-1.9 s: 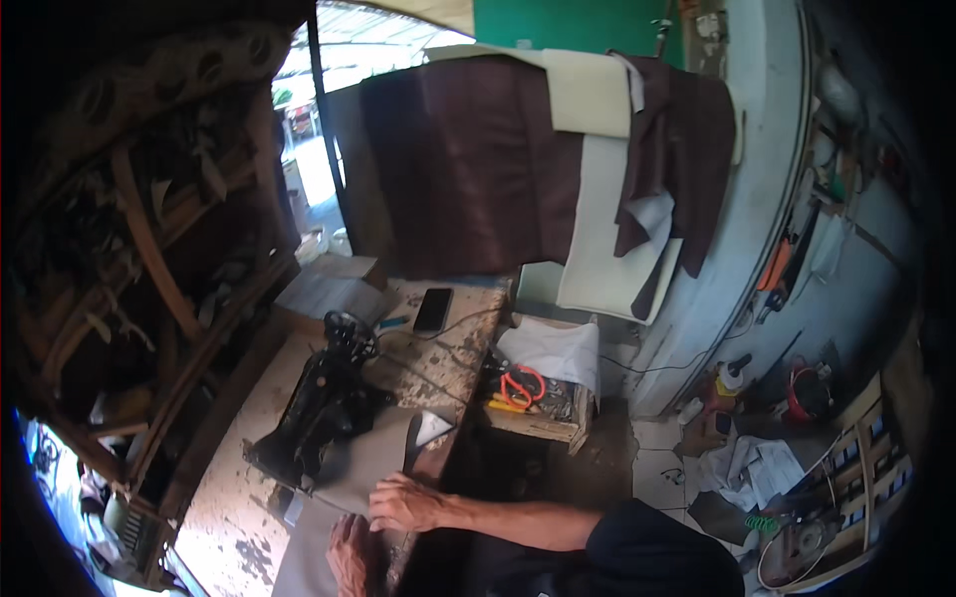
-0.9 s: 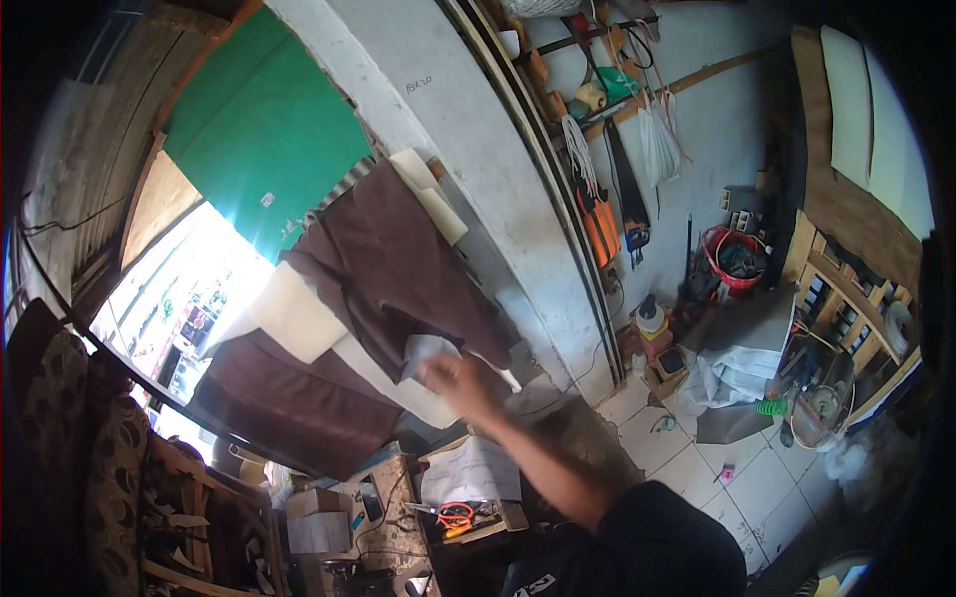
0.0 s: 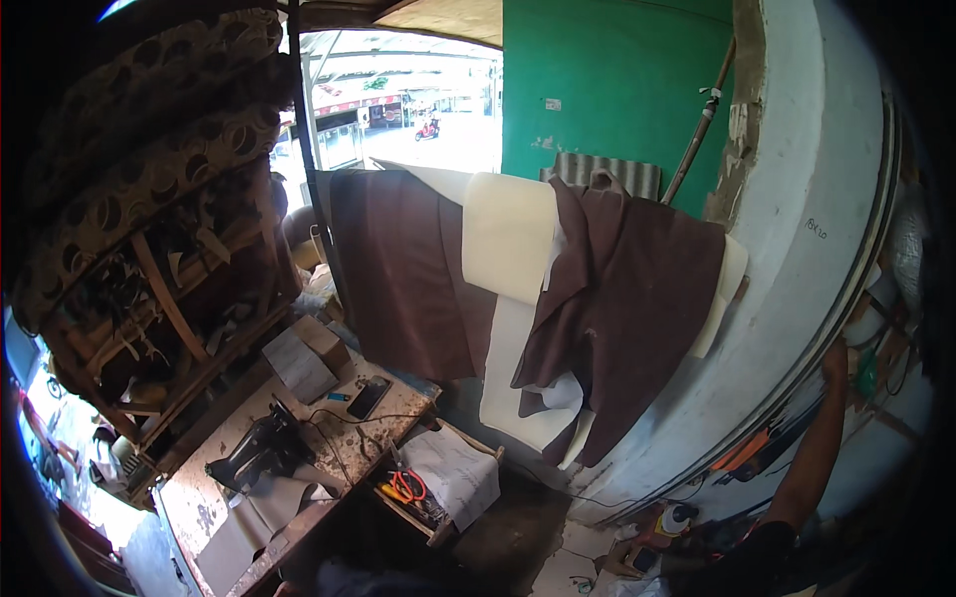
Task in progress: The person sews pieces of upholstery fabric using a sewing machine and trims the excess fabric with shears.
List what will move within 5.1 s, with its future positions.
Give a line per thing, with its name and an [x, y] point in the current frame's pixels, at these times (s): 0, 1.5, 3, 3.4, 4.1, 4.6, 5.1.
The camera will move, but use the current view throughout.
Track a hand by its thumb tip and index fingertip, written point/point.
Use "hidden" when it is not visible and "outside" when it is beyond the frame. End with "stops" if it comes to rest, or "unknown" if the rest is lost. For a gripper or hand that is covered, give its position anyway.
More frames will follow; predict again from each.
grey-brown upholstery fabric panel: [254, 522] [235, 514] [221, 532] [217, 526] [221, 512] [217, 515] [214, 516]
green oil bottle with red nozzle: hidden [295, 513] [287, 484] [411, 394] [388, 405] stops
left hand: [328, 538]/[326, 538] [258, 535]/[256, 527] [271, 528]/[261, 508] [262, 530]/[266, 521] [253, 510]/[257, 513] [265, 525]/[264, 519] [270, 532]/[261, 513]
right hand: [821, 336]/[826, 324] [310, 528]/[312, 500] [293, 490]/[295, 471] [397, 401]/[414, 389] [268, 520]/[255, 501] [282, 532]/[274, 527] [285, 532]/[270, 527]

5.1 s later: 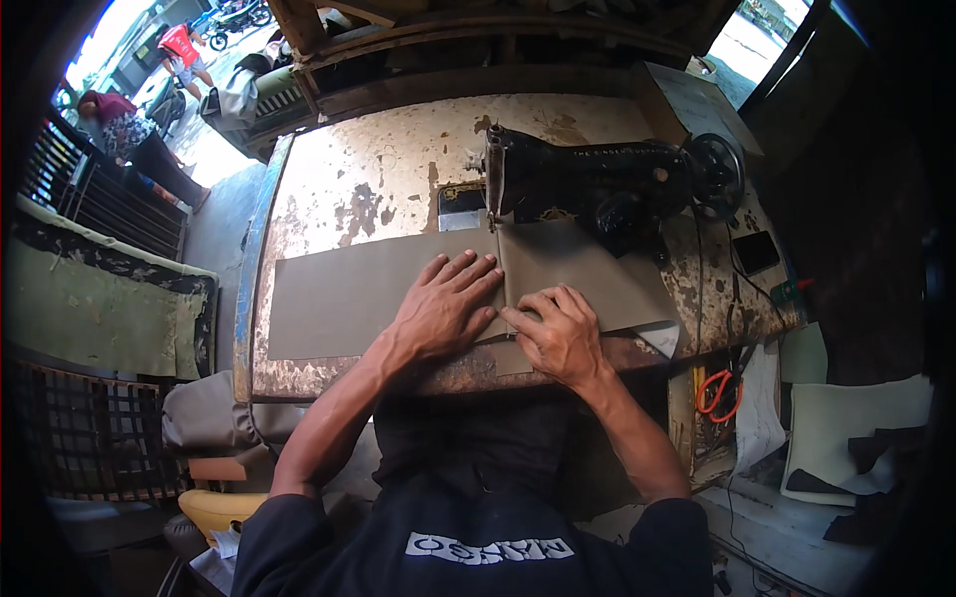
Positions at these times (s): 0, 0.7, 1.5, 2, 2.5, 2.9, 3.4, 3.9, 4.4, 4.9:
grey-brown upholstery fabric panel: [500, 281] [499, 263] [499, 251] [496, 247] [488, 220] [486, 216] [485, 220] [476, 209] [465, 192] [448, 199]
right hand: [524, 331]/[508, 310] [521, 309]/[509, 292] [512, 304]/[509, 287] [511, 295]/[506, 277] [516, 286]/[506, 267] [513, 288]/[508, 264] [509, 276]/[503, 254] [507, 264]/[499, 240] [516, 237]/[508, 228] [511, 183]/[532, 139]

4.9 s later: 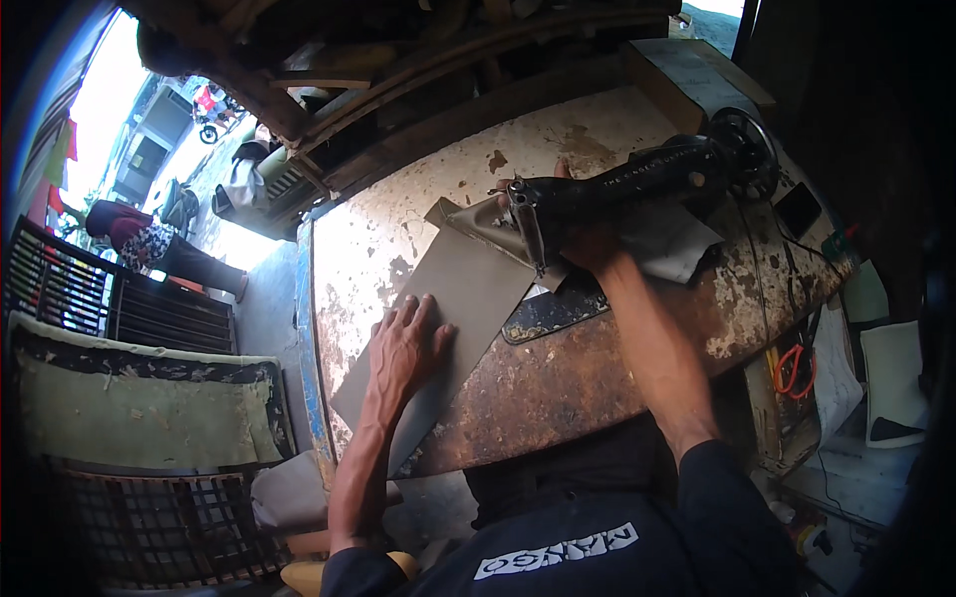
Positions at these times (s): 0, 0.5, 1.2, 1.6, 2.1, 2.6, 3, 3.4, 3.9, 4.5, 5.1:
grey-brown upholstery fabric panel: [485, 254] [502, 292] [512, 320] [552, 330] [555, 330] [572, 330] [576, 327] [575, 325] [579, 323] [577, 326] [564, 333]
left hand: [444, 327]/[431, 303] [490, 294]/[482, 256] [450, 205]/[455, 210] [450, 272]/[439, 253] [357, 298]/[339, 305] [566, 321]/[551, 281] [565, 323]/[545, 278] [567, 322]/[548, 277] [571, 318]/[553, 273] [565, 327]/[549, 279] [549, 376]/[554, 324]
right hand: [542, 218]/[549, 167] [559, 433]/[590, 392] [674, 411]/[673, 387] [717, 296]/[727, 260] [591, 341]/[585, 289] [595, 340]/[585, 290] [589, 283]/[581, 259] [544, 199]/[532, 186] [552, 211]/[538, 191] [563, 261]/[565, 253] [589, 376]/[575, 340]

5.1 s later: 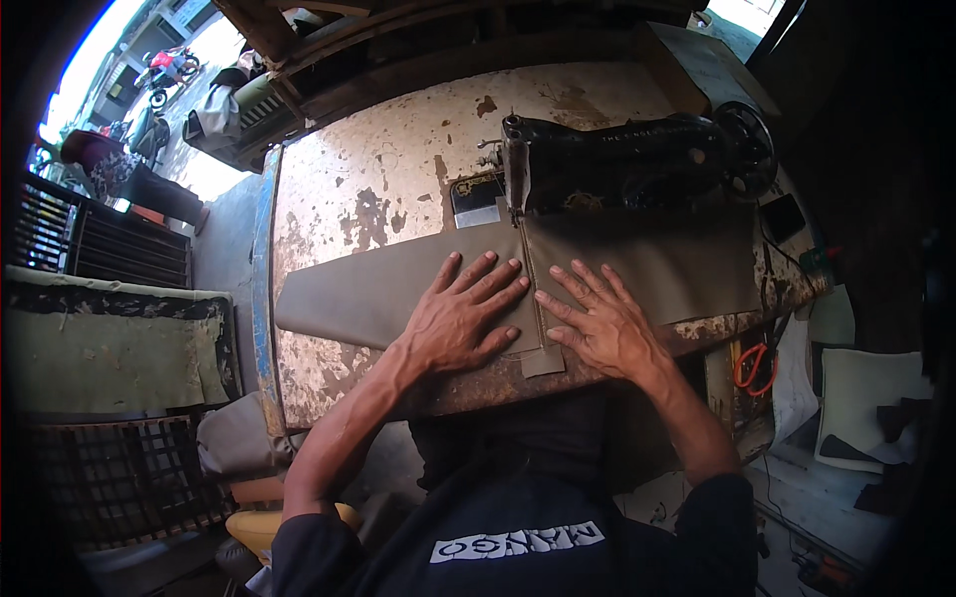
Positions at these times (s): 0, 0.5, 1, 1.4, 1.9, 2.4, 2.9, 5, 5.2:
grey-brown upholstery fabric panel: [532, 287] [533, 282] [533, 282] [531, 277] [531, 265] [526, 251] [524, 243] [518, 223] [511, 227]
left hand: [512, 330]/[522, 276] [513, 325]/[514, 268] [515, 324]/[525, 270] [516, 318]/[527, 265] [514, 304]/[523, 252] [507, 292]/[517, 242] [497, 292]/[516, 250] [475, 255]/[504, 233] [471, 252]/[497, 231]
right hand: [553, 335]/[542, 296] [547, 341]/[531, 308] [556, 317]/[553, 276] [561, 304]/[558, 263] [558, 282]/[555, 242] [553, 272]/[549, 234] unknown

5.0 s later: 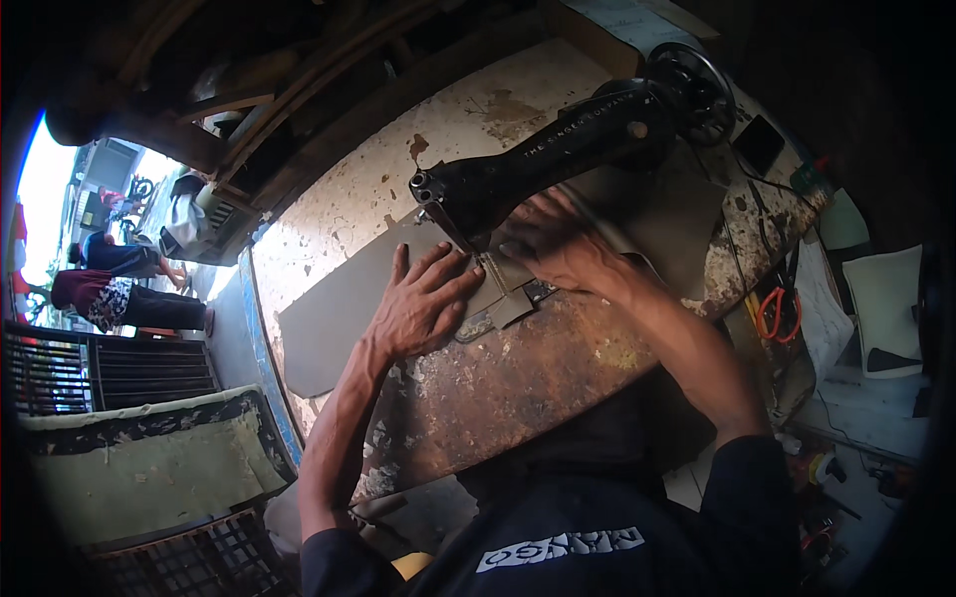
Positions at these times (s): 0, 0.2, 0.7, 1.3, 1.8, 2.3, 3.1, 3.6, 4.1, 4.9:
grey-brown upholstery fabric panel: [487, 257] [482, 263] [472, 256] [462, 257] [423, 213] [422, 224] [416, 294] [429, 307] [347, 338] [356, 359]
left hand: [455, 302]/[476, 271] [450, 301]/[469, 271] [452, 294]/[463, 262] [442, 282]/[456, 252] [435, 268]/[445, 243] [441, 265]/[436, 231] [439, 317]/[403, 290] [436, 267]/[411, 237] [350, 318]/[329, 295] [289, 326]/[253, 322]
right hand: [507, 250]/[497, 217] [504, 250]/[494, 218] [499, 236]/[493, 216] [498, 230]/[486, 213] [495, 212]/[485, 190] [482, 167]/[448, 173] [694, 157]/[680, 143] [729, 89]/[719, 83] [665, 29]/[665, 43] [761, 301]/[785, 288]

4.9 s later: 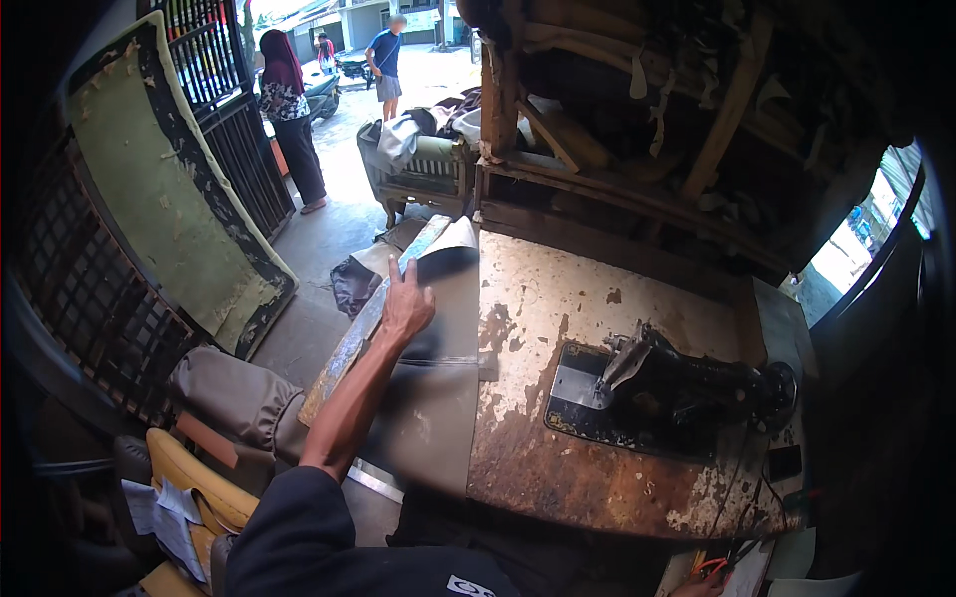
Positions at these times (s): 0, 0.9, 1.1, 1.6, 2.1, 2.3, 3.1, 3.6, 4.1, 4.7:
grey-brown upholstery fabric panel: [433, 363] [430, 372] [425, 396] [428, 407] [427, 413] [425, 414] [428, 414] [450, 381] [450, 381] [446, 392]
orange-handled shears: [717, 566] [655, 508] [523, 498] [472, 470] [463, 463] [458, 464] [517, 461] [583, 482] [539, 501] [476, 483]
small fabric offcut: hidden hidden hidden hidden hidden hidden [523, 449] [530, 448] [539, 448] [463, 483]
left hand: [429, 295]/[409, 262] [467, 425]/[470, 389] [459, 444]/[466, 414] [455, 459]/[468, 428] [458, 472]/[474, 442] [456, 475]/[472, 445] [466, 474]/[476, 441] [541, 464]/[538, 435] [533, 459]/[526, 457] [388, 379]/[374, 380]
right hand: [698, 571]/[722, 572] [636, 528]/[671, 513] [527, 521]/[540, 509] [479, 493]/[471, 508] [472, 494]/[473, 508] [473, 494]/[474, 514] [551, 499]/[547, 501] [585, 504]/[598, 506] [542, 520]/[528, 522] [487, 506]/[467, 509]

